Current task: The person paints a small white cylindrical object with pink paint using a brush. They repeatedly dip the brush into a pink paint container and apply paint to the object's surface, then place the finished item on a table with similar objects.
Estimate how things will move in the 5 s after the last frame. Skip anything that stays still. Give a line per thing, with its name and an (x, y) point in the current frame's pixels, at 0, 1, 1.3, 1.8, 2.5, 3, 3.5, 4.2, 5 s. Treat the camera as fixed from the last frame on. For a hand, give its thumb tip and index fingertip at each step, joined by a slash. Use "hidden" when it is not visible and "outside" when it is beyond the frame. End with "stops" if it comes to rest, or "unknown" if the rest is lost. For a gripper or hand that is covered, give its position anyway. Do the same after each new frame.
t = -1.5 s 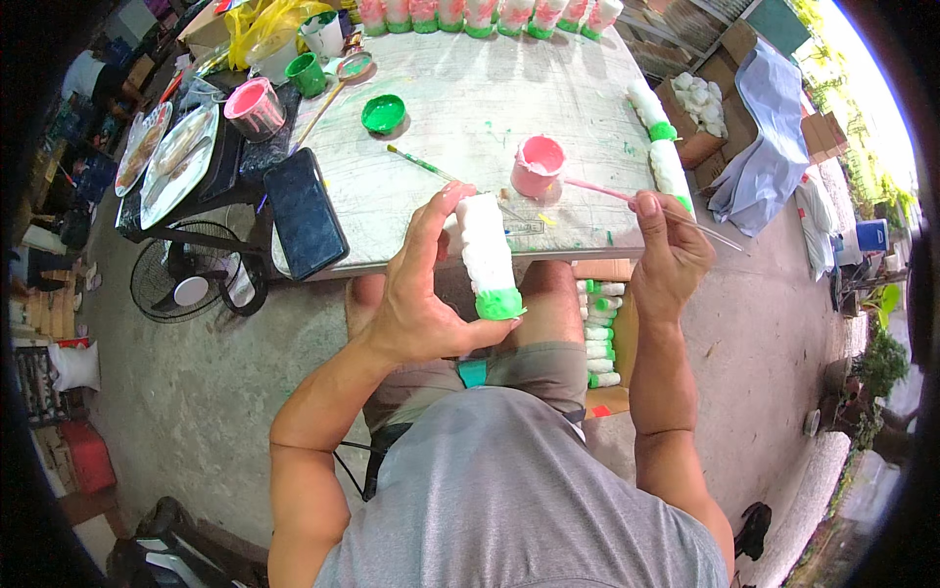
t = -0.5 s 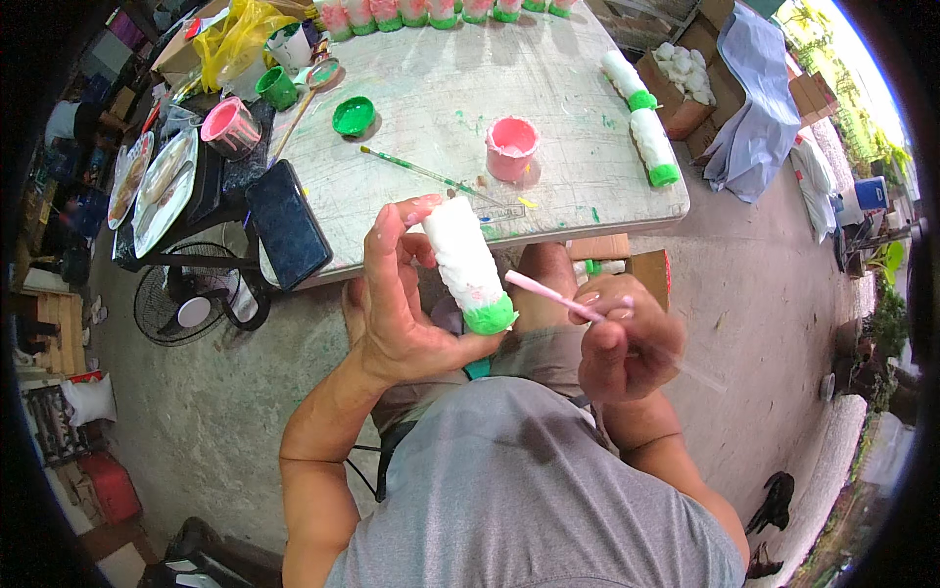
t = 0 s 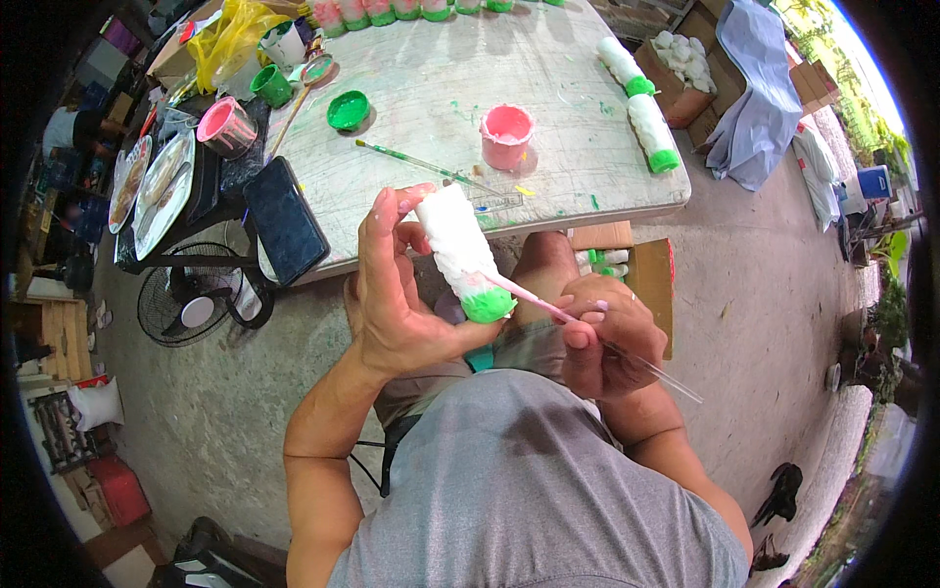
white candle with green base: (464, 254) (471, 270) (478, 279) (483, 284) (482, 282) (493, 281) (494, 288) (502, 294) (504, 292)
pink paintbrush with clear handle: (590, 334) (607, 283) (605, 269) (611, 258) (618, 267) (619, 280) (634, 260) (621, 249) (627, 244)
left hand: (498, 310)/(382, 188) (506, 327)/(390, 194) (507, 344)/(403, 192) (503, 355)/(417, 196) (503, 353)/(421, 192) (501, 340)/(453, 201) (500, 339)/(481, 216) (501, 336)/(499, 231) (503, 335)/(499, 229)
right hand: (565, 332)/(588, 316) (596, 281)/(601, 273) (597, 268)/(602, 256) (608, 258)/(612, 249) (616, 265)/(618, 253) (605, 281)/(611, 268) (597, 259)/(605, 251) (586, 243)/(598, 252) (595, 229)/(602, 244)

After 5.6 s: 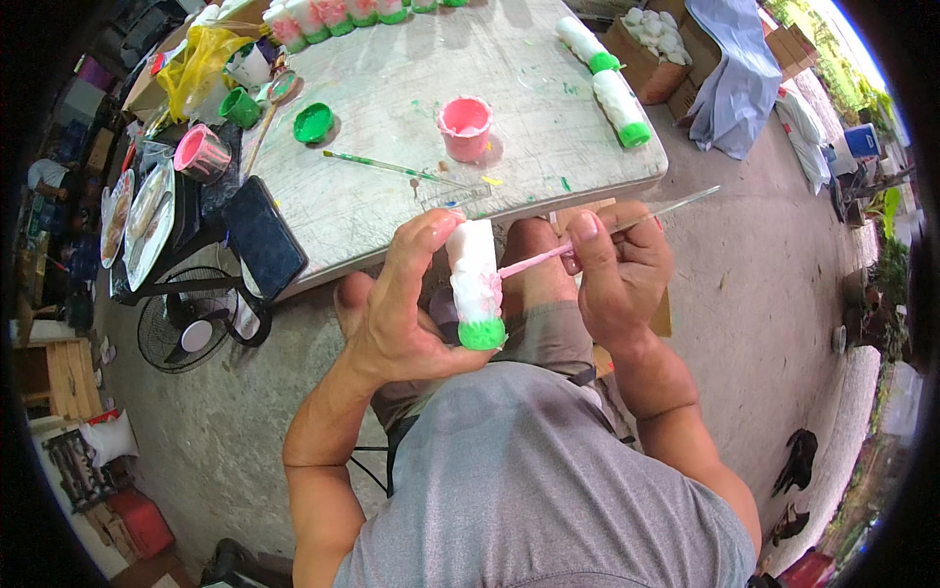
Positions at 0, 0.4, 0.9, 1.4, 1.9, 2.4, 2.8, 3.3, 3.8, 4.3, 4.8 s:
white candle with green base: (476, 284) (475, 282) (475, 282) (477, 283) (479, 276) (479, 273) (471, 270) (441, 252) (447, 242) (452, 245) (443, 248)
pink paintbrush with clear handle: (609, 232) (606, 243) (606, 264) (600, 227) (614, 255) (601, 258) (611, 239) (481, 80) (568, 101) (579, 100) (608, 184)
left hand: (487, 332)/(453, 215) (484, 334)/(446, 215) (491, 321)/(448, 210) (495, 323)/(449, 212) (503, 313)/(449, 210) (506, 308)/(446, 212) (499, 316)/(429, 196) (481, 315)/(393, 188) (488, 304)/(406, 180) (489, 305)/(412, 181) (477, 288)/(398, 190)
right hand: (575, 218)/(582, 232) (579, 230)/(583, 241) (563, 247)/(576, 259) (578, 210)/(581, 225) (577, 241)/(588, 252) (567, 240)/(581, 247) (581, 220)/(591, 233) (473, 100)/(489, 85) (533, 109)/(545, 101) (545, 93)/(558, 100) (620, 170)/(607, 174)

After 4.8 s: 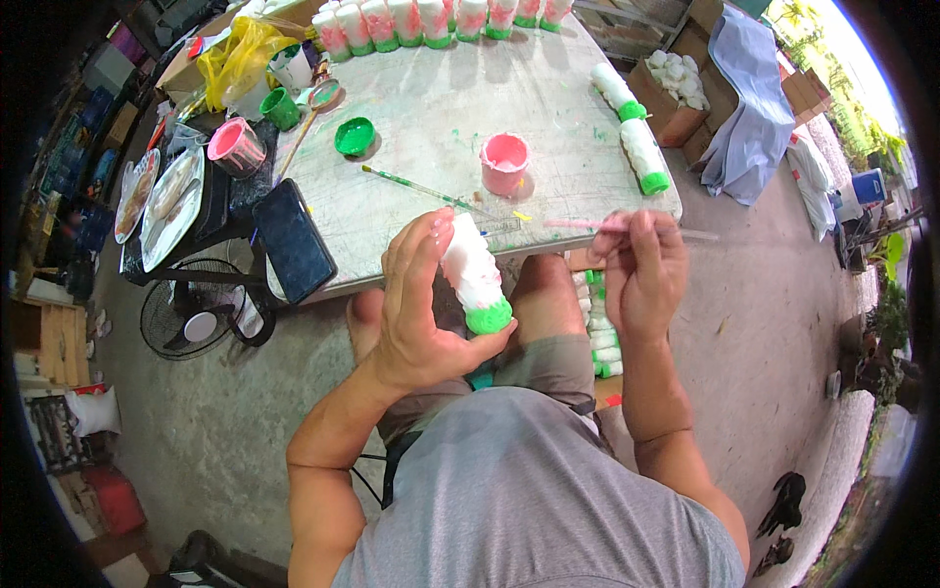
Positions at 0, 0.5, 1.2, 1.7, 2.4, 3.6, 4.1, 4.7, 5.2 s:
white candle with green base: (476, 275) (480, 292) (482, 291) (486, 294) (496, 299) (503, 306) (503, 310) stops
pink paintbrush with clear handle: (629, 229) (601, 300) (606, 294) (609, 281) (617, 294) (625, 303) (616, 281) (625, 285) (623, 296)
left hand: (499, 315)/(445, 217) (504, 326)/(459, 248) (512, 332)/(456, 233) (516, 335)/(462, 235) (520, 344)/(470, 242) (526, 347)/(484, 245) (515, 340)/(502, 252) (516, 342)/(506, 253) (520, 348)/(502, 245)
right hand: (641, 218)/(629, 220) (594, 294)/(598, 289) (597, 292)/(599, 286) (609, 273)/(608, 271) (612, 292)/(614, 283) (616, 302)/(612, 292) (604, 274)/(598, 276) (612, 274)/(607, 280) (615, 287)/(610, 290)

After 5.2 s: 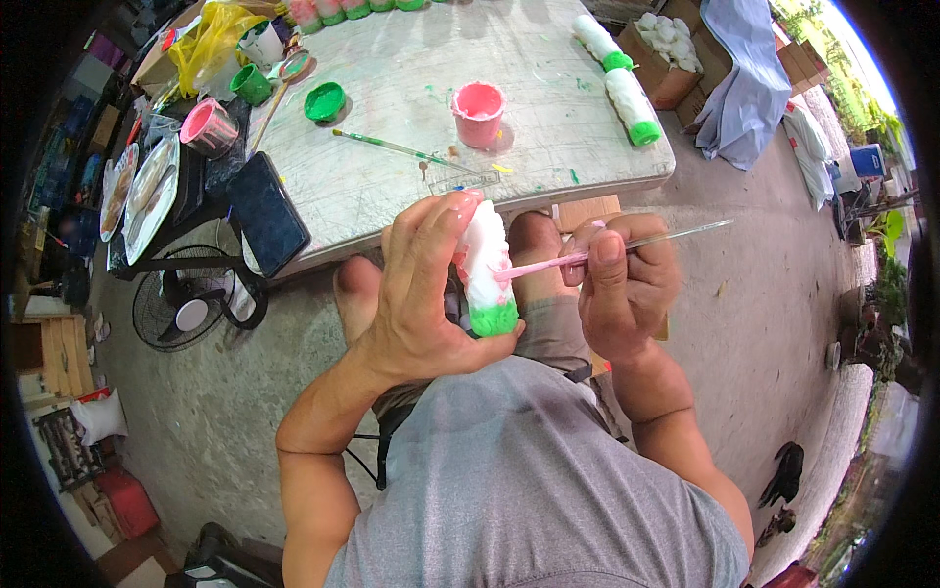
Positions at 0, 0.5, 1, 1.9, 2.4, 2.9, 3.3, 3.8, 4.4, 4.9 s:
pink paintbrush with clear handle: (614, 248) (613, 265) (621, 290) (628, 254) (622, 251) (613, 313) (610, 237) (619, 228) (618, 254) (616, 215)
left hand: (505, 309)/(474, 194) (504, 311)/(477, 194) (509, 311)/(476, 189) (507, 314)/(451, 192) (507, 310)/(466, 193) unknown
right hand: (604, 237)/(599, 242) (596, 261)/(603, 253) (590, 284)/(602, 274) (628, 247)/(620, 245) (609, 253)/(611, 239) (570, 323)/(596, 295) (619, 229)/(609, 229) (616, 219)/(610, 219) (592, 237)/(602, 234) (619, 201)/(608, 209)

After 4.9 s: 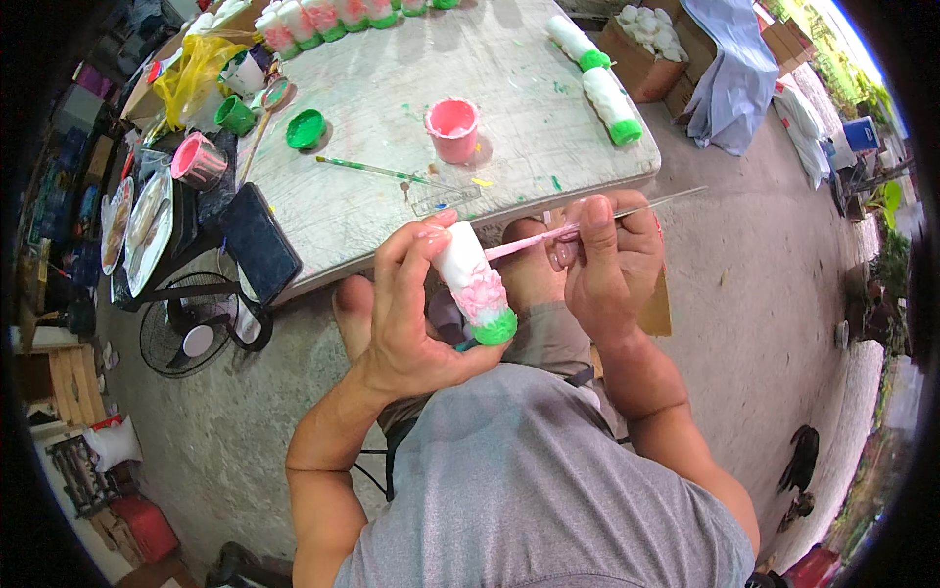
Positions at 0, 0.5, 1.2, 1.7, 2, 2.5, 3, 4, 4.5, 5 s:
white candle with green base: (474, 284) (473, 286) (461, 269) (464, 266) (461, 270) (476, 295) stops
pink paintbrush with clear handle: (595, 222) (594, 223) (525, 89) (569, 98) (604, 122) (581, 198) (590, 213) (590, 197) (603, 243) (594, 249)
left hand: (498, 320)/(443, 225) (492, 326)/(445, 222) (482, 315)/(432, 207) (487, 316)/(435, 201) (487, 318)/(434, 207) (489, 345)/(455, 221) (490, 348)/(456, 224) (490, 349)/(455, 228) (492, 352)/(447, 226) (496, 347)/(447, 227)
right hand: (596, 207)/(586, 217) (578, 211)/(577, 215) (493, 105)/(505, 94) (542, 93)/(547, 96) (599, 109)/(590, 118) (553, 208)/(552, 199) (555, 221)/(557, 213) (565, 202)/(564, 203) (570, 248)/(572, 237) (574, 244)/(577, 238)

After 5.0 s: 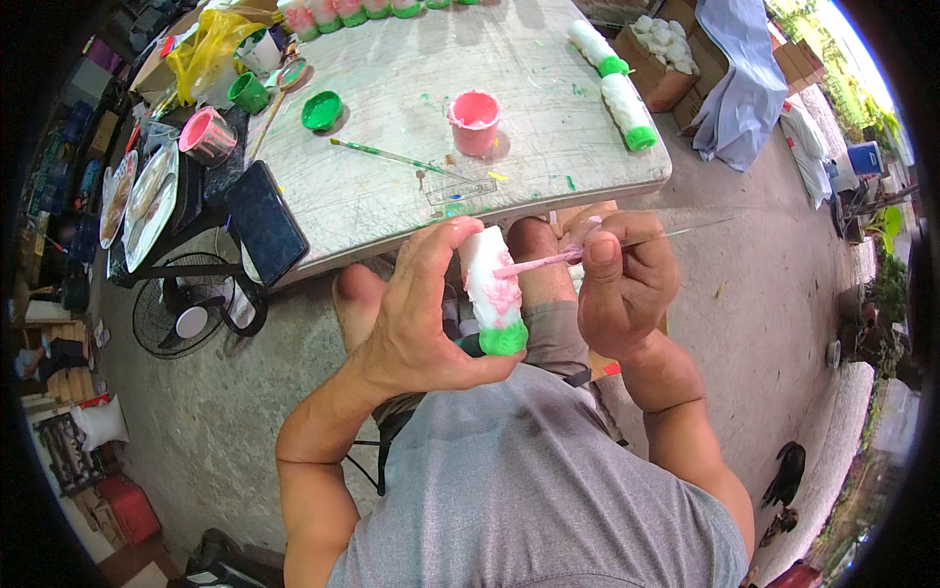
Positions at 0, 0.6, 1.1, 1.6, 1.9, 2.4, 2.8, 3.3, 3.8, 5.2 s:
white candle with green base: (493, 291) (490, 292) (496, 292) (501, 295) (499, 291) (495, 286) (493, 284) (494, 283) (488, 270) (533, 285)
pink paintbrush with clear handle: (611, 247) (614, 243) (618, 232) (622, 239) (622, 232) (620, 228) (621, 237) (617, 256) (660, 216) (609, 223)
left hand: (503, 341)/(465, 216) (504, 339)/(466, 215) (510, 352)/(462, 216) (514, 361)/(462, 211) (509, 359)/(463, 206) (502, 341)/(478, 215) (503, 343)/(472, 216) (501, 339)/(476, 213) (490, 317)/(470, 219) (507, 320)/(539, 234)
right hand: (593, 240)/(594, 236) (604, 234)/(600, 232) (617, 228)/(602, 226) (622, 235)/(609, 233) (624, 228)/(610, 223) (626, 221)/(610, 221) (632, 225)/(615, 225) (619, 245)/(606, 244) (649, 234)/(642, 204) (578, 240)/(570, 211)

